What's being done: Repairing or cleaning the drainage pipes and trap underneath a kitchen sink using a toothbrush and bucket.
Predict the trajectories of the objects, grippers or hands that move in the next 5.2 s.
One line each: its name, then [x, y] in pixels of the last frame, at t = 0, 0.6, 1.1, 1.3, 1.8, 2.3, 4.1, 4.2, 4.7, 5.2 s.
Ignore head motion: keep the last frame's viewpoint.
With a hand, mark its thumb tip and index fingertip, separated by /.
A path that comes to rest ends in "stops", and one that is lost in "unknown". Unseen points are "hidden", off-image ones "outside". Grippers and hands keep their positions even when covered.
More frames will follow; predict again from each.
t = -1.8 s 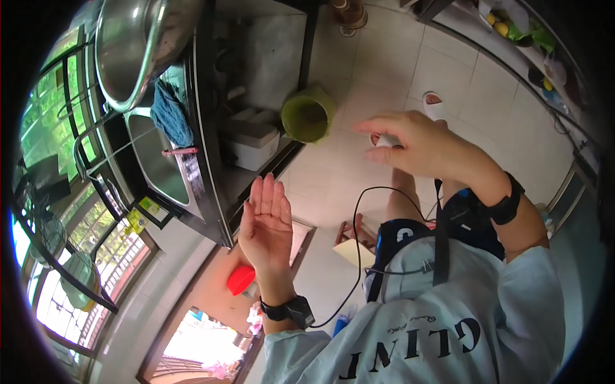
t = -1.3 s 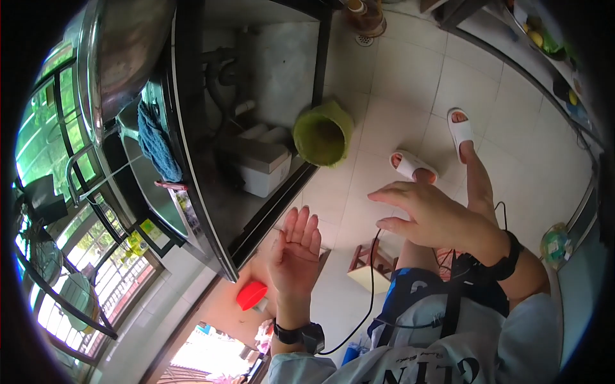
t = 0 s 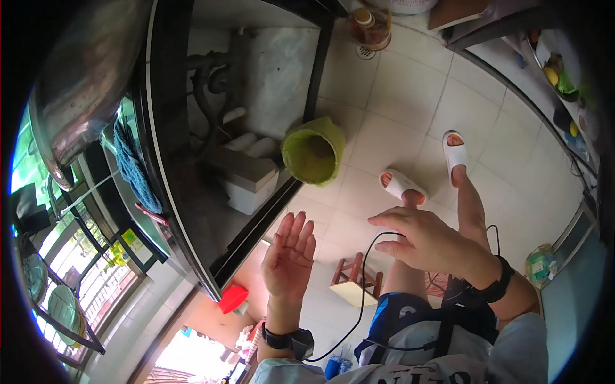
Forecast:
left hand: [275, 236]/[290, 215] [239, 247]/[252, 221] [234, 172]/[241, 151] [234, 144]/[237, 127] [240, 107]/[242, 97] [214, 82]/[206, 81] [213, 76]/[191, 75] [213, 76]/[191, 75] [213, 76]/[190, 74] [214, 78]/[187, 79]
right hand: [385, 246]/[378, 221] [359, 343]/[354, 293] [265, 219]/[277, 195] [274, 154]/[281, 143] [275, 123]/[275, 126] [262, 92]/[261, 99] [255, 86]/[251, 91] stops

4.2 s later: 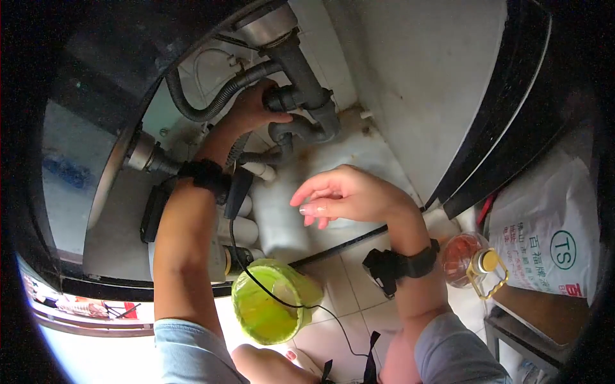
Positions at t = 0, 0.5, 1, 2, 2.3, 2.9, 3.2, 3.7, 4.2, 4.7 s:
left hand: [288, 120]/[275, 88] [289, 120]/[276, 86] [287, 124]/[267, 85] [282, 134]/[254, 96] [288, 144]/[261, 102] [305, 173]/[287, 117] [204, 354]/[94, 152] unknown
right hand: [309, 211]/[295, 207] [308, 210]/[295, 206] [304, 208]/[294, 207] [298, 213]/[291, 209] [293, 225]/[282, 215] [274, 345]/[250, 307] unknown

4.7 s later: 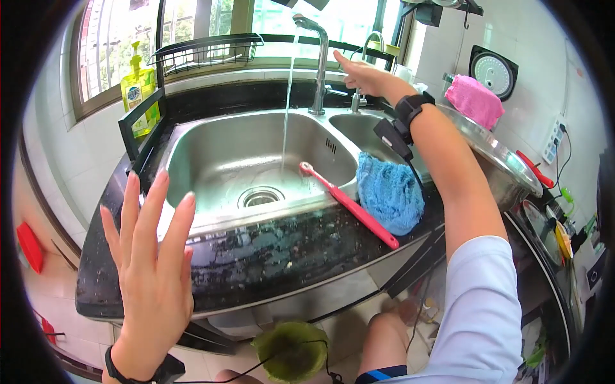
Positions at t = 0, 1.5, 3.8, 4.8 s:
pink toothbrush: [349, 204] [349, 204] [436, 242] [336, 311]
chrome faucet lever: [336, 92] [333, 77] hidden hidden
left hand: [168, 250]/[186, 203] [188, 251]/[181, 200] [126, 214]/[153, 200] [310, 343]/[324, 334]
right hand: [334, 55]/[343, 74] [333, 57]/[336, 67] [406, 210]/[386, 198] [357, 312]/[346, 308]

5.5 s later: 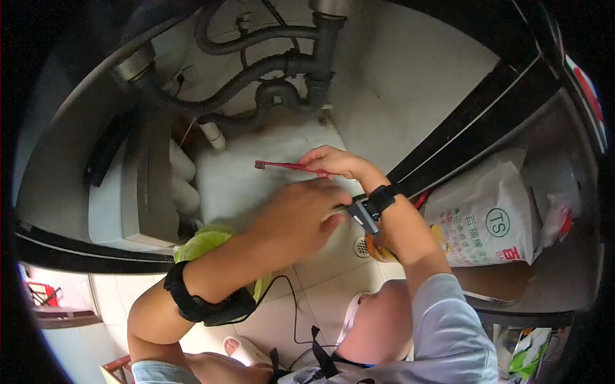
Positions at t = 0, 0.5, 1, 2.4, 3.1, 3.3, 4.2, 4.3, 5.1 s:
pink toothbrush: [294, 167] [311, 174] [311, 165] [306, 169] [307, 171] [307, 170] [308, 169] stops
left hand: [338, 218]/[347, 203] [310, 191]/[309, 158] [312, 125]/[286, 96] [272, 133]/[248, 112] [286, 133]/[284, 129] [300, 127]/[299, 126] [297, 123]/[296, 121] [298, 125]/[288, 115] [325, 82]/[304, 71]
right hand: [309, 168]/[302, 170] [315, 178]/[312, 178] [319, 173]/[316, 174] [314, 176]/[312, 178] [314, 177]/[314, 181] [313, 176]/[312, 179] [314, 175]/[312, 177] stops

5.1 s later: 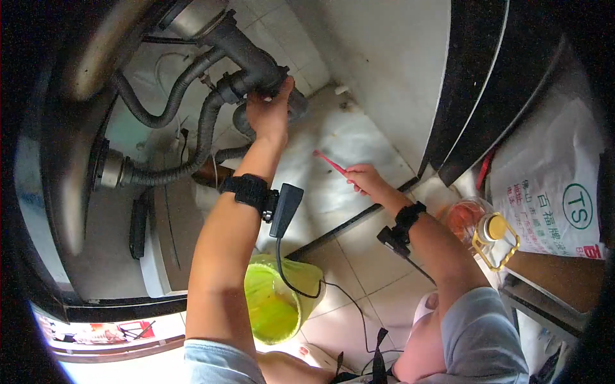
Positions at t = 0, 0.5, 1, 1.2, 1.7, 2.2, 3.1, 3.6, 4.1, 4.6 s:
pink toothbrush: [337, 167] [338, 168] [341, 169] [343, 168] [341, 169] [339, 171] [348, 167] [350, 176] [331, 190] [351, 180]
left hand: [292, 81]/[271, 79] [290, 83]/[273, 88] [283, 138]/[262, 132] [276, 143]/[254, 128] [272, 144]/[255, 132] [261, 128]/[252, 124] [277, 151]/[254, 140] [258, 198]/[246, 183] [263, 192]/[258, 180] [306, 179]/[305, 175]
right hand: [346, 174]/[345, 175] [347, 174]/[345, 175] [349, 176]/[348, 178] [352, 176]/[352, 176] [349, 175]/[350, 178] [348, 176]/[349, 179] [356, 175]/[358, 179] [357, 181]/[358, 178] [342, 197]/[343, 200] [358, 188]/[359, 189]

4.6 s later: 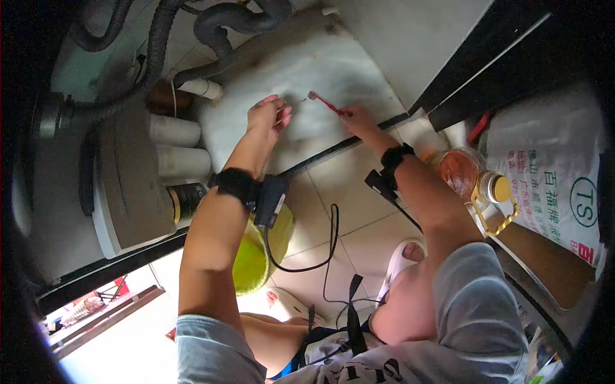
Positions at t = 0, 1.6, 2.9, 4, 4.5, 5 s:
pink toothbrush: [332, 108] [257, 231] [290, 141] [306, 121] [264, 131] [268, 99]
green bucket with bag liner: [254, 250] [254, 250] [254, 250] [254, 250] [233, 247] [240, 243]
left hand: [279, 101]/[278, 97] [153, 216]/[156, 192] [184, 114]/[188, 92] [193, 271]/[198, 262] [231, 279]/[242, 270] [234, 275]/[238, 269]
right hand: [339, 116]/[340, 118] [271, 224]/[271, 217] [294, 146]/[299, 146] [317, 123]/[323, 125] [276, 136]/[286, 132] [282, 109]/[292, 111]

